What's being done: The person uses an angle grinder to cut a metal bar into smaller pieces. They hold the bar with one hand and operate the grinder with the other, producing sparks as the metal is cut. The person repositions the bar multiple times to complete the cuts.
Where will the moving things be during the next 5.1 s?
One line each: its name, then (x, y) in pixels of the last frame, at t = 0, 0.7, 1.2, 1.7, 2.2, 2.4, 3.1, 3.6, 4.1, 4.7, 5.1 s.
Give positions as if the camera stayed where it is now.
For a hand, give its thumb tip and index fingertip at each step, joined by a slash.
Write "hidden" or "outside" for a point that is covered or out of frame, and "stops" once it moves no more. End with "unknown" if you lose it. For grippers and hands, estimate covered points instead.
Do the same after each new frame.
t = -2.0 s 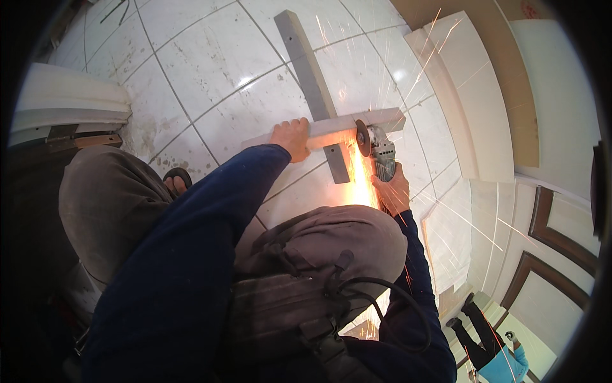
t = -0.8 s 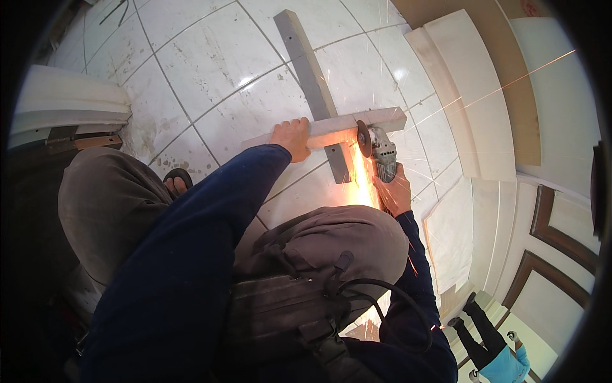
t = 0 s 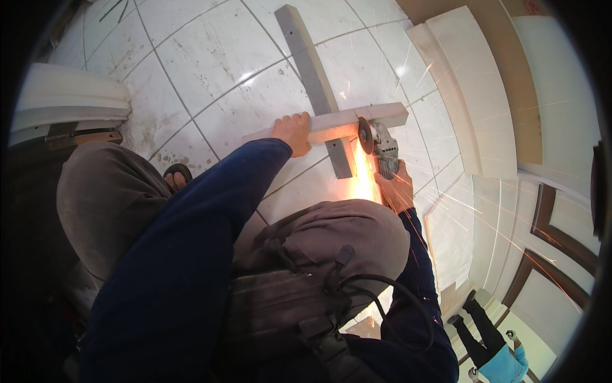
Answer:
right hand: (376, 175)/(392, 165) (378, 175)/(393, 165) (377, 174)/(393, 163) (384, 177)/(399, 167) (383, 178)/(400, 166) (383, 178)/(400, 166) (381, 175)/(398, 164) (381, 169)/(398, 158) (381, 169)/(398, 158) (382, 172)/(399, 161) (380, 164)/(396, 153)

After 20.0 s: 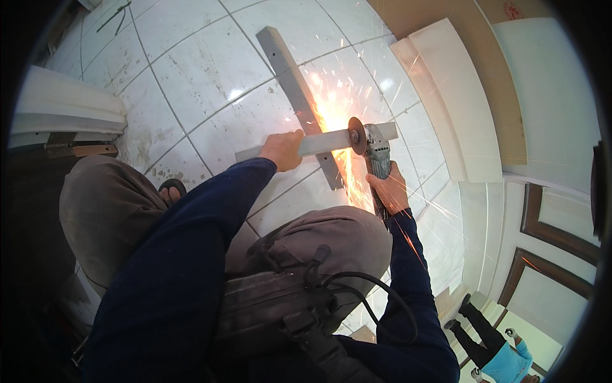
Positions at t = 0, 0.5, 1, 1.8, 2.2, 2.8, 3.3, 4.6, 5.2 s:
angle grinder: (377, 153) (377, 153) (375, 152) (396, 197) (391, 205) (394, 228) (391, 215) (374, 180) (381, 179)
light gray metal angle bar: (316, 144) (309, 145) (302, 146) (285, 126) stops
short metal angle piece: hidden (379, 132) (379, 132) (379, 132) (379, 132) (389, 132) (350, 167) (340, 154) (336, 157)
left hand: (299, 158)/(296, 142) (299, 157)/(296, 141) (299, 158)/(296, 141) (292, 140)/(276, 124) (300, 127)/(289, 103) (365, 132)/(362, 128) (321, 147)/(315, 152) (316, 144)/(317, 141) (311, 144)/(308, 140)
right hand: (369, 177)/(385, 169) (369, 176)/(385, 167) (371, 172)/(386, 163) (387, 205)/(389, 205) (381, 213)/(380, 211) (385, 235)/(380, 234) (390, 222)/(383, 220) (375, 202)/(391, 186) (382, 203)/(398, 186)

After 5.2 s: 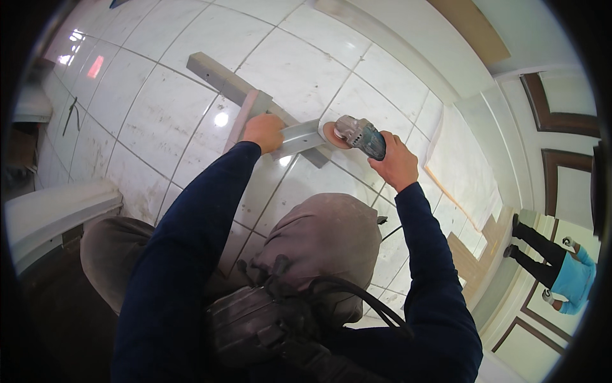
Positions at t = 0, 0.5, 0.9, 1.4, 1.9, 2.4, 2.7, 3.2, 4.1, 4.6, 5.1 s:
angle grinder: (361, 137) (357, 134) (368, 121) (371, 146) (398, 164) (367, 112) (391, 140) (400, 167) (391, 151) (358, 131) (331, 121)
light gray metal angle bar: (243, 128) (243, 128) (243, 128) (243, 128) (243, 128) (243, 128) (243, 128) (243, 128) (271, 121) (274, 117) (230, 142)
short metal angle piece: (301, 138) (300, 140) (298, 141) (302, 138) (332, 114) (329, 113) (316, 105) (336, 96) stops
left hand: (279, 137)/(276, 134) (278, 136)/(279, 133) (275, 138)/(277, 135) (278, 136)/(282, 133) (312, 125)/(320, 121) (306, 130)/(318, 122) (308, 113)/(310, 107) (255, 94)/(241, 94) (261, 151)/(245, 128) (266, 151)/(253, 133) (214, 176)/(208, 157)
right hand: (373, 160)/(383, 136) (373, 154)/(378, 128) (375, 147)/(389, 123) (376, 169)/(392, 149) (390, 183)/(410, 173) (375, 136)/(388, 118) (392, 161)/(407, 148) (398, 179)/(401, 179) (385, 168)/(385, 163) (354, 150)/(363, 139) (328, 141)/(336, 128)

